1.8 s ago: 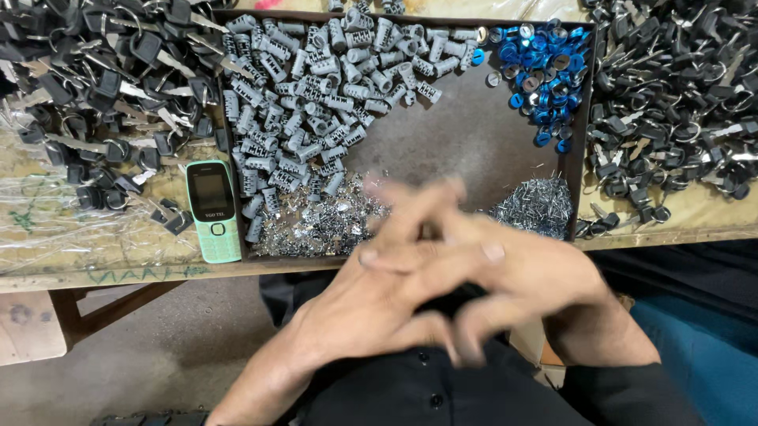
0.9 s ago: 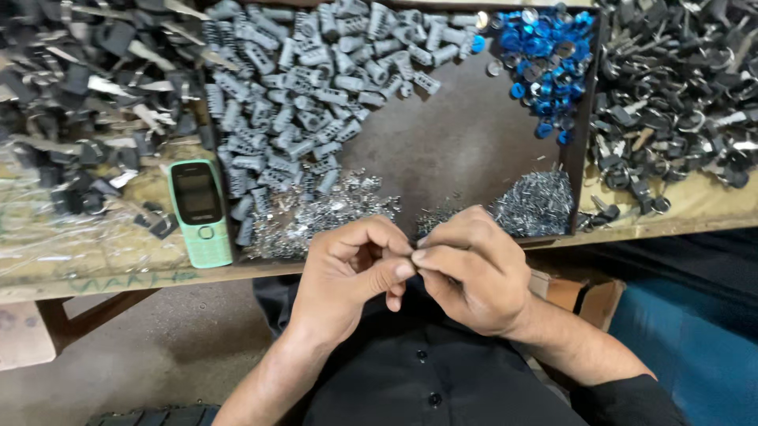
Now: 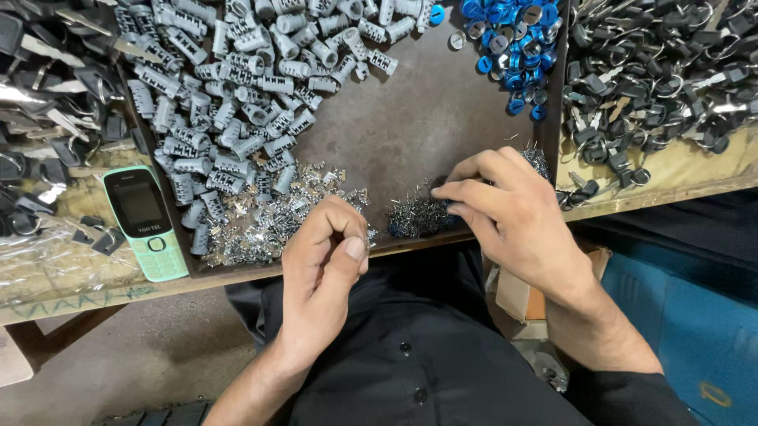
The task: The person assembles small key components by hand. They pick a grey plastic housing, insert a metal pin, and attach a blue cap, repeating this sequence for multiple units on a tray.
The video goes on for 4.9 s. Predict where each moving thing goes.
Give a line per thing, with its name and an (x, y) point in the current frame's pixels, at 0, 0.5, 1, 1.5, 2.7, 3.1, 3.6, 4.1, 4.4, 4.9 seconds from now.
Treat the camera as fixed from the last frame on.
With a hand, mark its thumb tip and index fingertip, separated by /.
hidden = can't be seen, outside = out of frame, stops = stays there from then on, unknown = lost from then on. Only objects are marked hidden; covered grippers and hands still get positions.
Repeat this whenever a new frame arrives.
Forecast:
small metal lock insert: (366, 241) (356, 240) (357, 237) (359, 236) (373, 239) (386, 246) (413, 240) (417, 242) (414, 238) (414, 233)
left hand: (358, 240)/(356, 250) (346, 233)/(346, 242) (350, 232)/(347, 240) (351, 230)/(348, 239) (369, 242)/(364, 244) (382, 247)/(378, 247) (403, 237)/(399, 243) (409, 239)/(406, 243) (408, 240)/(403, 240) (411, 235)/(402, 237)
right hand: (458, 207)/(440, 189) (438, 220)/(395, 216) (438, 187)/(432, 178) (478, 126)/(479, 116) (481, 148)/(482, 132) (473, 138)/(477, 129) (424, 236)/(424, 235) (429, 246)/(427, 235) (425, 248)/(423, 234) (424, 236)/(425, 223)

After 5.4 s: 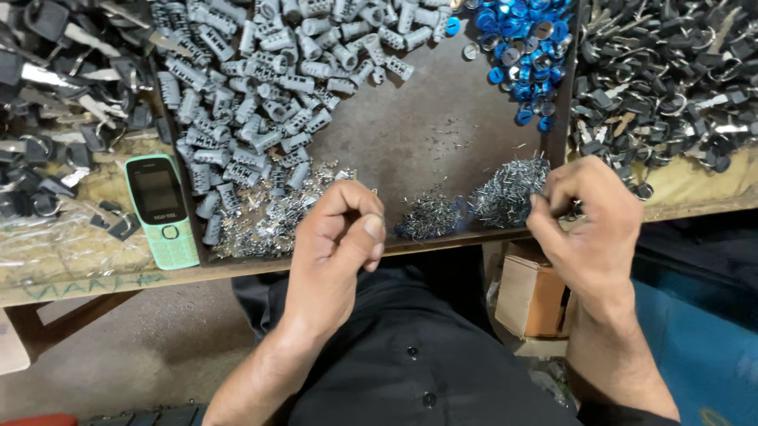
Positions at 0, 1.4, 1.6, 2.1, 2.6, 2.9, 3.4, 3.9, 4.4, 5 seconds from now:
grey plastic lock housing: hidden hidden hidden hidden hidden hidden hidden hidden (413, 212) (415, 231)
small metal lock insert: (381, 221) (420, 227) (420, 225) (422, 230) (430, 230) (431, 231) (424, 231) (380, 232) (397, 224) (402, 234)
thin metal pin: (541, 195) (425, 234) (424, 232) hidden hidden hidden hidden hidden hidden hidden
left hand: (377, 221)/(372, 226) (410, 221)/(414, 231) (408, 222)/(413, 229) (413, 226)/(415, 229) (422, 227)/(423, 230) (423, 230)/(424, 235) (418, 229)/(416, 233) (372, 226)/(368, 233) (386, 223)/(385, 229) (393, 231)/(389, 238)
right hand: (532, 195)/(552, 202) (424, 228)/(440, 224) (426, 228)/(443, 227) (426, 233)/(443, 230) (434, 238)/(449, 230) (429, 241)/(449, 234) (429, 234)/(444, 221) (334, 117)/(321, 100) (421, 214)/(428, 195) (424, 225)/(414, 211)

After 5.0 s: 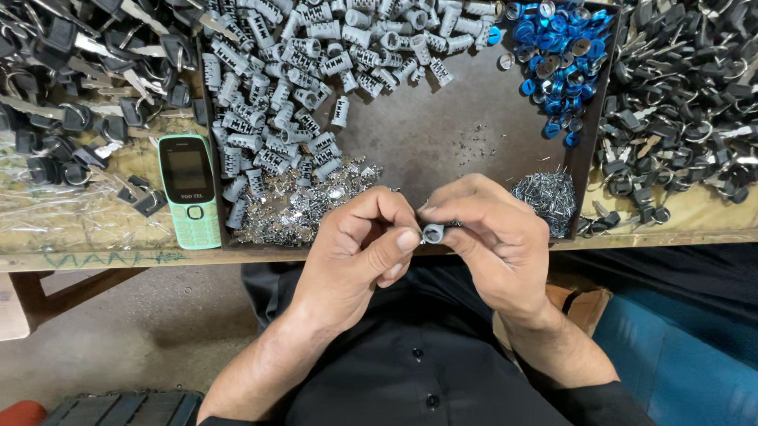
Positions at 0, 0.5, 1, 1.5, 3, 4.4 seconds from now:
grey plastic lock housing: (432, 234) (435, 240) (428, 248) (425, 241) (411, 256) (382, 224)
small metal lock insert: (419, 235) (433, 242) hidden hidden hidden hidden
left hand: (412, 232)/(405, 238) (412, 234)/(407, 241) (421, 248)/(397, 248) (419, 248)/(415, 236) (421, 254)/(423, 216) (389, 228)/(389, 217)
right hand: (441, 229)/(433, 214) (440, 230)/(429, 212) (436, 237)/(428, 222) (421, 259)/(433, 225) (409, 266)/(424, 232) (706, 149)/(744, 126)

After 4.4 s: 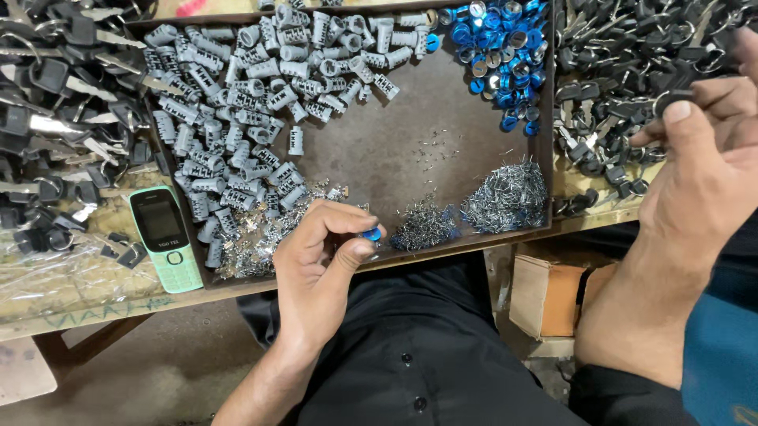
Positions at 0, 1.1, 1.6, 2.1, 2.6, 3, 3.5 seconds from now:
grey plastic lock housing: (362, 237) (365, 238) (372, 236) (400, 236) (378, 246) (348, 236) (393, 256)
blue cap: (372, 235) (374, 238) (384, 235) (405, 233) (394, 240) (364, 238) (405, 258)
black-headed key: (675, 104) (686, 91) (461, 222) (419, 232) (414, 229) (412, 225) (435, 221)
left hand: (370, 239)/(369, 230) (374, 243)/(370, 232) (379, 239)/(380, 225) (392, 245)/(388, 234) (396, 243)/(389, 221) (362, 231)/(369, 227) (390, 257)/(402, 246)
right hand: (677, 112)/(711, 83) (699, 94)/(717, 82) (474, 215)/(476, 194) (421, 242)/(429, 230) (406, 240)/(402, 211) (415, 246)/(392, 220) (382, 290)/(409, 237)

